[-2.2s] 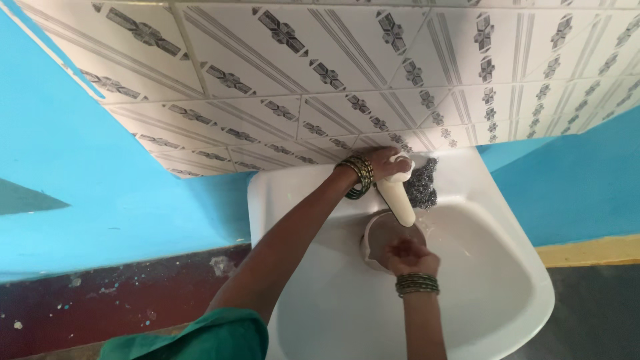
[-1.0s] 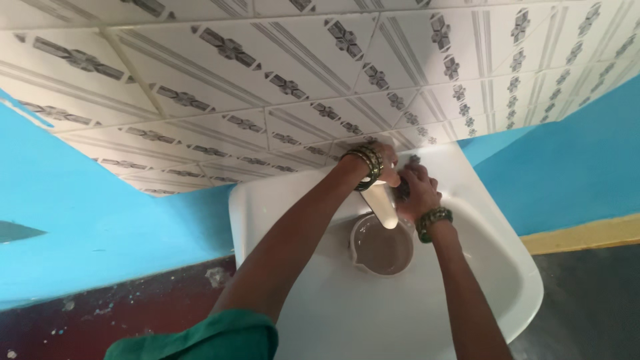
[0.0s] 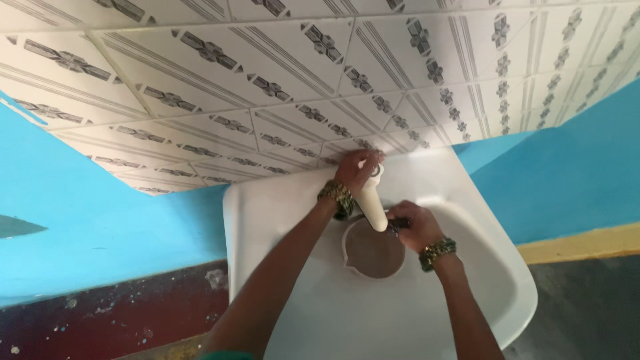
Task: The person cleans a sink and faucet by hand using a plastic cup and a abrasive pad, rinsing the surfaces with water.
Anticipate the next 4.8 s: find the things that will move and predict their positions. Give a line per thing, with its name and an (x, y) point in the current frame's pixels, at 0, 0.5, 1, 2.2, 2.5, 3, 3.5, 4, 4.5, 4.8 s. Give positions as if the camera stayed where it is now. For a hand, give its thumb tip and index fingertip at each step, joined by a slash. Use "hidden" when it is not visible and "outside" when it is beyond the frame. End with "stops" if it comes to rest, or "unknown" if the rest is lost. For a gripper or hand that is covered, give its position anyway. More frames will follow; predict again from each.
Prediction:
steel wool scrubber: (399, 222) (398, 187) (403, 181) (402, 171) (412, 163) (399, 170) (397, 190) (395, 188) (394, 188) (420, 217)
white faucet knob: (373, 170) (386, 161) stops
left hand: (378, 157)/(381, 158) (381, 160)/(384, 153) (357, 153)/(354, 176) (348, 157)/(355, 161) (352, 155)/(357, 165) (352, 156)/(357, 159) (352, 181)/(359, 167) (352, 183)/(361, 171) stops
right hand: (401, 221)/(394, 207) (399, 195)/(391, 177) (410, 192)/(399, 173) (410, 192)/(404, 165) (415, 177)/(409, 155) (403, 184)/(391, 167) (398, 204)/(401, 184) (369, 201)/(397, 190) (377, 208)/(394, 194) (383, 203)/(399, 189)

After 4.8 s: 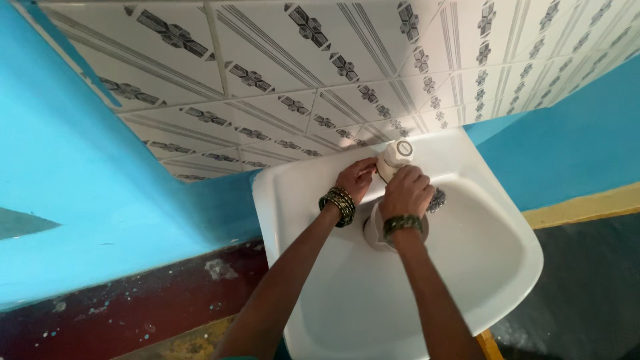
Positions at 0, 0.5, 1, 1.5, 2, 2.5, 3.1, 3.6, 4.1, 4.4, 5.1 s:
steel wool scrubber: (433, 199) (438, 201) (405, 169) (405, 169) (435, 197) (434, 199) (410, 169) (408, 170) (429, 151) (398, 138) (399, 132)
left hand: (367, 174)/(373, 161) (367, 173)/(374, 159) (365, 170)/(372, 156) (367, 171)/(373, 158) (364, 173)/(372, 157) (366, 171)/(374, 156) (366, 174)/(375, 157) (374, 167)/(374, 155) (416, 132)/(412, 142) (383, 123)/(399, 135) (413, 126)/(396, 138)
right hand: (397, 188)/(411, 174) (391, 189)/(408, 178) (389, 191)/(403, 176) (394, 191)/(402, 180) (395, 188)/(410, 175) (391, 191)/(408, 179) (390, 192)/(406, 175) (385, 182)/(400, 167) (412, 156)/(421, 144) (392, 139)/(401, 132) (392, 150)/(398, 135)

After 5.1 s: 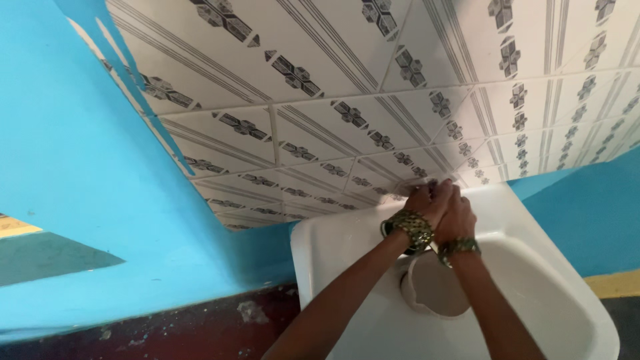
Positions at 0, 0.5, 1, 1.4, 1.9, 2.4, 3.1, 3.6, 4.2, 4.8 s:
steel wool scrubber: (436, 188) (441, 189) (443, 208) (386, 221) (409, 238) (382, 228) (348, 228) (342, 240) (371, 225) (400, 209)
left hand: (451, 184)/(433, 194) (456, 206)/(437, 192) (426, 213)/(399, 194) (410, 269)/(399, 221) (415, 266)/(410, 228) (419, 267)/(402, 231) (385, 273)/(365, 236) (379, 286)/(362, 246) (405, 269)/(391, 233) (424, 261)/(412, 220)
right hand: (429, 205)/(435, 191) (425, 203)/(428, 190) (390, 217)/(389, 200) (371, 248)/(375, 232) (369, 247)/(375, 231) (381, 257)/(389, 241) (350, 258)/(358, 242) (347, 264)/(357, 247) (367, 253)/(380, 236) (378, 236)/(391, 220)

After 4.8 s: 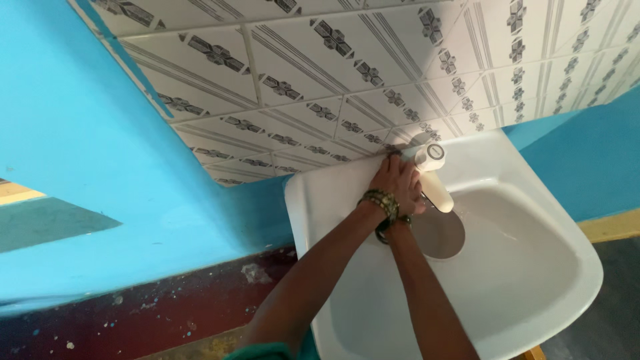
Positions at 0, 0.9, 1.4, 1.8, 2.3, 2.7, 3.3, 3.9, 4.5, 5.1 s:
steel wool scrubber: (396, 158) (403, 162) (402, 154) (387, 154) (374, 160) (353, 169) (332, 184) (332, 174) (341, 171) (376, 167)
left hand: (420, 208)/(408, 168) (422, 209)/(411, 169) (424, 202)/(412, 158) (420, 193)/(403, 157) (409, 200)/(391, 169) (392, 203)/(374, 178) (374, 224)/(352, 194) (369, 219)/(350, 189) (375, 220)/(359, 191) (404, 216)/(393, 194)
right hand: (374, 187)/(387, 170) (375, 187)/(388, 172) (374, 191)/(387, 169) (381, 179)/(394, 162) (370, 189)/(380, 176) (348, 204)/(355, 193) (333, 222)/(343, 203) (326, 213)/(332, 193) (333, 213)/(341, 194) (366, 199)/(379, 183)

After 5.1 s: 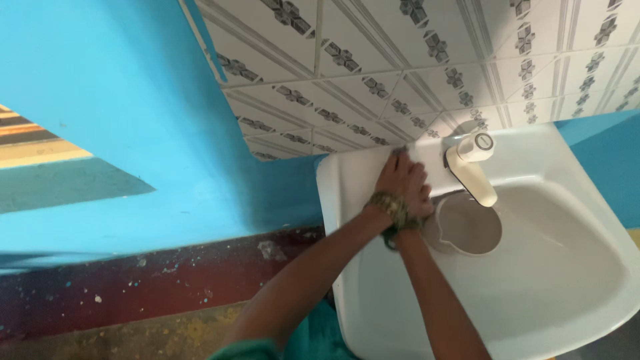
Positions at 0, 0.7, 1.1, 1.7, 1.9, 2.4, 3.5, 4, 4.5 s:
steel wool scrubber: (401, 155) (421, 161) (501, 172) (493, 133) (497, 148) (486, 151) (480, 150) (494, 151) (501, 151)
left hand: (427, 207)/(417, 184) (443, 214)/(433, 191) (565, 250)/(560, 191) (517, 167)/(495, 137) (515, 174)/(494, 146) (520, 184)/(506, 152) (547, 171)/(526, 138) (558, 176)/(544, 150) (563, 178)/(554, 158)
right hand: (386, 188)/(402, 173) (397, 192)/(402, 183) (537, 195)/(529, 180) (482, 173)/(477, 143) (478, 177)/(471, 153) (470, 171)/(472, 157) (498, 156)/(504, 141) (506, 162)/(513, 147) (512, 163)/(519, 148)

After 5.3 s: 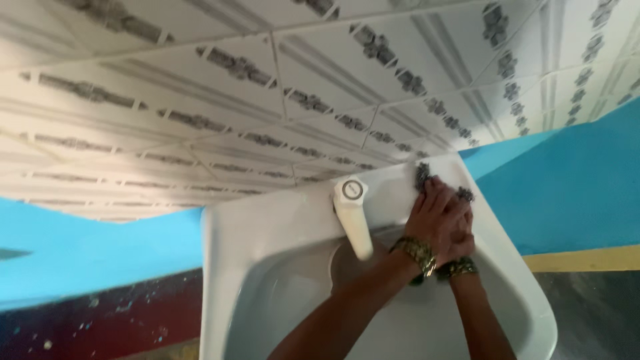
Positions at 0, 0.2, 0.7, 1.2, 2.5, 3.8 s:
steel wool scrubber: (436, 184) (436, 172) (441, 175) (440, 172) (392, 204) (370, 208)
left hand: (460, 226)/(463, 202) (459, 218)/(459, 190) (456, 226)/(455, 189) (459, 220)/(455, 183) (440, 243)/(423, 202) (424, 225)/(403, 191)
right hand: (431, 202)/(438, 187) (430, 190)/(437, 175) stops

